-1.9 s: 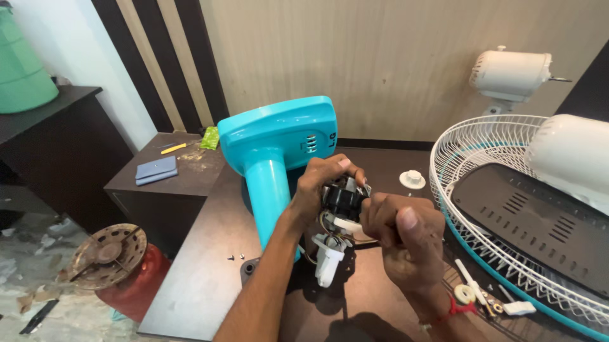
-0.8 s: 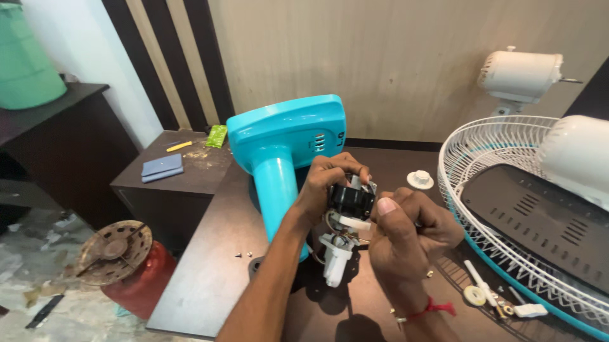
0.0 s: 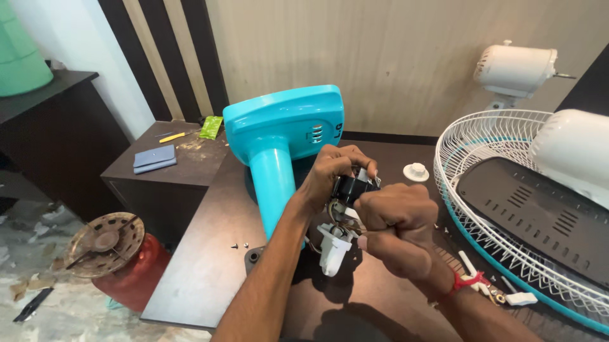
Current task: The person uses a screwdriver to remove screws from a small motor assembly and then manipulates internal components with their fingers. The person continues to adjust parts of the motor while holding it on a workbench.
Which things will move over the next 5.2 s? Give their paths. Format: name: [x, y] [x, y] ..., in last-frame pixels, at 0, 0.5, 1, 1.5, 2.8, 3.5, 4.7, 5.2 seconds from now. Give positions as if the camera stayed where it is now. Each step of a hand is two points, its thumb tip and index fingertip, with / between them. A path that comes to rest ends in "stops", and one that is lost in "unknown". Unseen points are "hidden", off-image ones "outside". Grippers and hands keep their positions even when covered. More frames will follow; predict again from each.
black fan motor assembly with white bracket: [349, 194] [364, 204] [359, 199] [358, 199] [356, 200] [353, 199] stops
green-handled screwdriver: [440, 206] [452, 199] [446, 193] [429, 192] [412, 210] [413, 201] hidden hidden
left hand: [349, 170]/[371, 176] [354, 181]/[383, 183] [346, 174]/[375, 173] [345, 174]/[375, 174] [346, 175]/[375, 175] [346, 173]/[374, 173] [341, 173]/[368, 176] [340, 172]/[366, 175]
right hand: [370, 238]/[402, 234] [468, 203]/[480, 157] [441, 190]/[457, 175] [419, 192]/[438, 180] [391, 204]/[412, 195] [380, 188]/[368, 192] [395, 161]/[391, 201] [404, 169]/[393, 202]

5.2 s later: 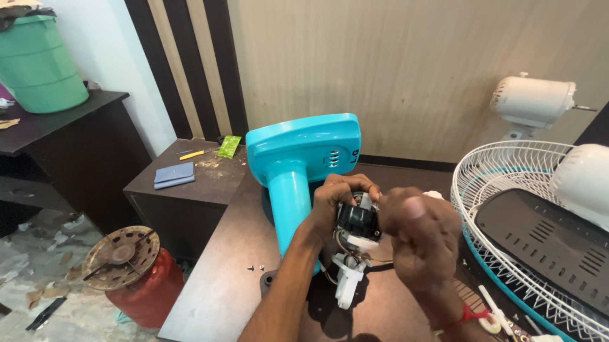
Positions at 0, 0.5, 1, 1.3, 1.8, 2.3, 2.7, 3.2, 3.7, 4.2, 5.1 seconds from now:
green-handled screwdriver: hidden [396, 223] [396, 221] [395, 220] hidden hidden hidden [404, 223] [413, 234] [410, 234] [419, 233]
right hand: [414, 202]/[403, 233] [447, 216]/[420, 248] [413, 197]/[398, 206] [430, 192]/[435, 214] [430, 194]/[403, 222] [400, 206]/[395, 233] [405, 210]/[409, 246] [419, 195]/[423, 210] [399, 240]/[416, 216] [406, 245]/[425, 226] [419, 238]/[434, 217]

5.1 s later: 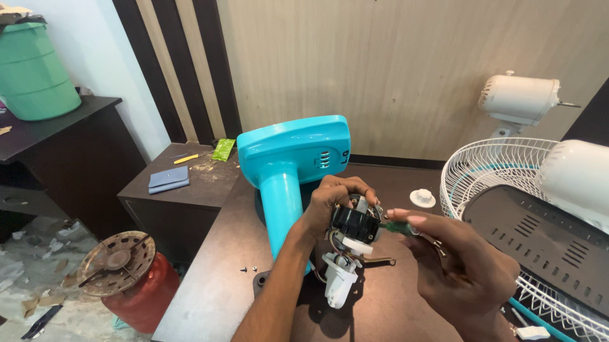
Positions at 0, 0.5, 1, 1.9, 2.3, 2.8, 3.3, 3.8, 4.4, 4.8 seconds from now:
right hand: [403, 234]/[416, 213] [396, 235]/[413, 220] [396, 240]/[423, 233] [386, 246]/[409, 218] [408, 230]/[434, 214] [395, 231]/[417, 216] [388, 228]/[414, 216] [390, 232]/[414, 212] [385, 225]/[414, 211] [390, 227]/[415, 214]

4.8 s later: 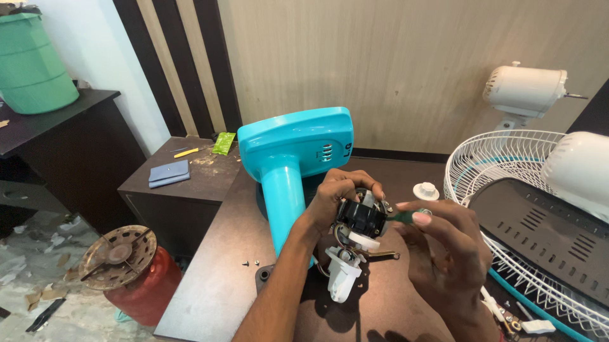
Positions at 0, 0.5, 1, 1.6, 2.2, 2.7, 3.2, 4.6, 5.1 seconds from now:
green-handled screwdriver: [406, 218] [405, 218] [411, 221] [436, 212] [417, 242] [413, 235] [452, 243] [449, 252] [451, 231]
small brass screw: hidden hidden hidden [386, 214] [385, 217] [385, 218] [415, 233] [432, 271] [439, 272]
right hand: [395, 222]/[421, 209] [397, 221]/[424, 209] [398, 222]/[429, 211] [426, 218]/[470, 192] [389, 232]/[389, 214] [388, 225]/[392, 215] [420, 245]/[422, 235] [436, 269]/[423, 244] [442, 239]/[449, 219]

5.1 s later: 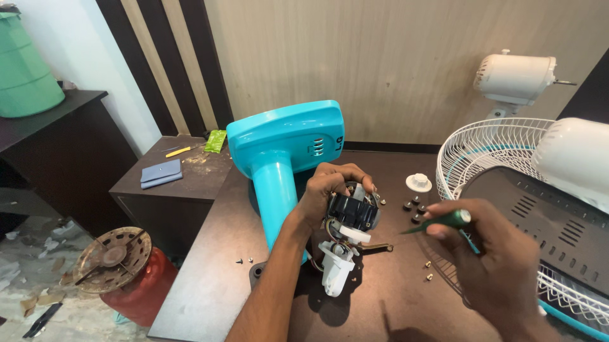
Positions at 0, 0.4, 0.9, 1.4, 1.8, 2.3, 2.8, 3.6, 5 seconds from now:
green-handled screwdriver: [440, 222] [415, 242] [405, 240] [388, 241] hidden hidden hidden [373, 229] [393, 248]
right hand: [431, 231]/[437, 211] [406, 246]/[418, 230] [393, 241]/[403, 222] [416, 235]/[386, 248] [422, 211]/[395, 242] [385, 205]/[381, 245] [429, 218]/[397, 242] [438, 229]/[408, 257] [368, 204]/[377, 252]

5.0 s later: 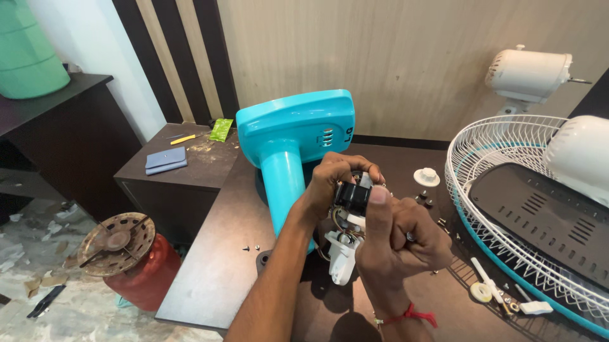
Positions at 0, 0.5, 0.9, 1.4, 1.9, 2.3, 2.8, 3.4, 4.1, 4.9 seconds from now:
black fan motor assembly with white bracket: [353, 200] [354, 200] [352, 199] [347, 199] [345, 198] [346, 198] [341, 197] [341, 199] stops
green-handled screwdriver: [407, 236] [407, 234] [404, 227] hidden hidden hidden [394, 225] [393, 217] [387, 200] hidden
left hand: [347, 178]/[376, 182] [344, 177]/[370, 180] [344, 176]/[370, 179] [334, 175]/[363, 176] [334, 174]/[363, 176] [336, 179]/[364, 181] [333, 175]/[363, 178] [333, 175]/[359, 179] [332, 174]/[361, 177] [333, 175]/[362, 175]
right hand: [383, 191]/[390, 240] [376, 199]/[393, 238] [371, 216]/[404, 243] [417, 199]/[385, 223] [386, 203]/[371, 204] [381, 212]/[371, 235] [369, 178]/[378, 230] [356, 200]/[387, 231] [404, 186]/[374, 199] [392, 184]/[368, 181]

